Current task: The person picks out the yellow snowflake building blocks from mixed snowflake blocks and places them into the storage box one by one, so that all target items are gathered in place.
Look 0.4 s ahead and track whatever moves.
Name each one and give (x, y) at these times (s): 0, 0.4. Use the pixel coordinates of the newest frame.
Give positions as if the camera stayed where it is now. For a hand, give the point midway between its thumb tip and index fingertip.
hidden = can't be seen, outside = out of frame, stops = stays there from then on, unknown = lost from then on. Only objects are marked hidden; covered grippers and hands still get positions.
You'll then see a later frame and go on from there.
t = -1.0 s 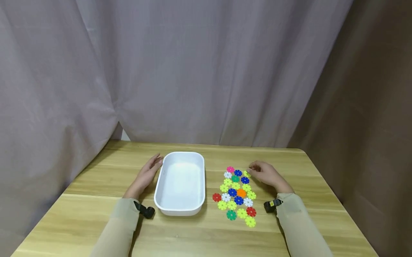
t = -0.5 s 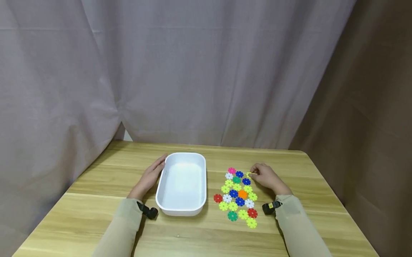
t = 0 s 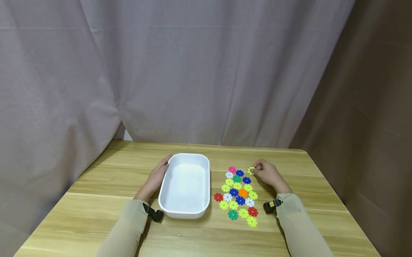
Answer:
yellow snowflake block: (251, 171) (236, 160)
right hand: (259, 168) (243, 158)

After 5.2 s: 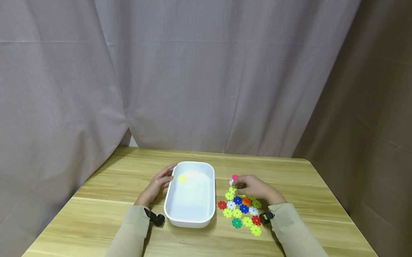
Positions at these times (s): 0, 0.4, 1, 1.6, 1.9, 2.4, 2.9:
yellow snowflake block: (232, 190) (233, 190) (232, 190) (233, 189) (234, 188) (232, 188) (233, 178)
right hand: (240, 189) (239, 189) (239, 190) (240, 189) (240, 189) (240, 187) (240, 177)

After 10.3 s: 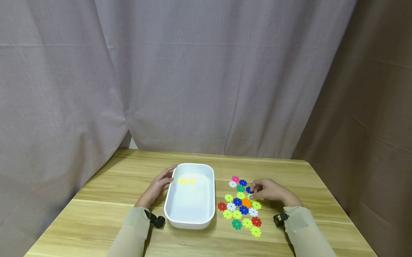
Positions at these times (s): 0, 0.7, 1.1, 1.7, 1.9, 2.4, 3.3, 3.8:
yellow snowflake block: (251, 197) (251, 196) (251, 196) (252, 196) (252, 195) (251, 192) (239, 181) (225, 178)
right hand: (257, 193) (257, 195) (257, 195) (259, 195) (259, 195) (259, 190) (245, 179) (232, 176)

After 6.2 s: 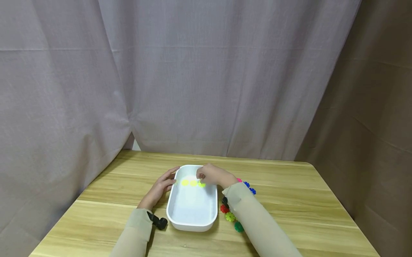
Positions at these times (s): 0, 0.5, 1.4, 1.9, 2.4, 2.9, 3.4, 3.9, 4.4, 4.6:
right hand: (206, 180) (203, 178) (199, 180) (201, 178) (206, 178) (219, 181) (234, 190) (238, 197) stops

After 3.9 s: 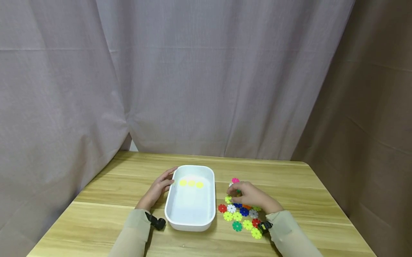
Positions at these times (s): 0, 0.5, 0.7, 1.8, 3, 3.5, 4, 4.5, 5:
yellow snowflake block: (229, 200) (229, 200) (229, 200) (228, 200) (229, 199) (229, 193) (221, 188) (213, 186) (200, 186)
right hand: (235, 197) (235, 198) (236, 198) (235, 199) (236, 197) (235, 190) (228, 186) (219, 184) (206, 183)

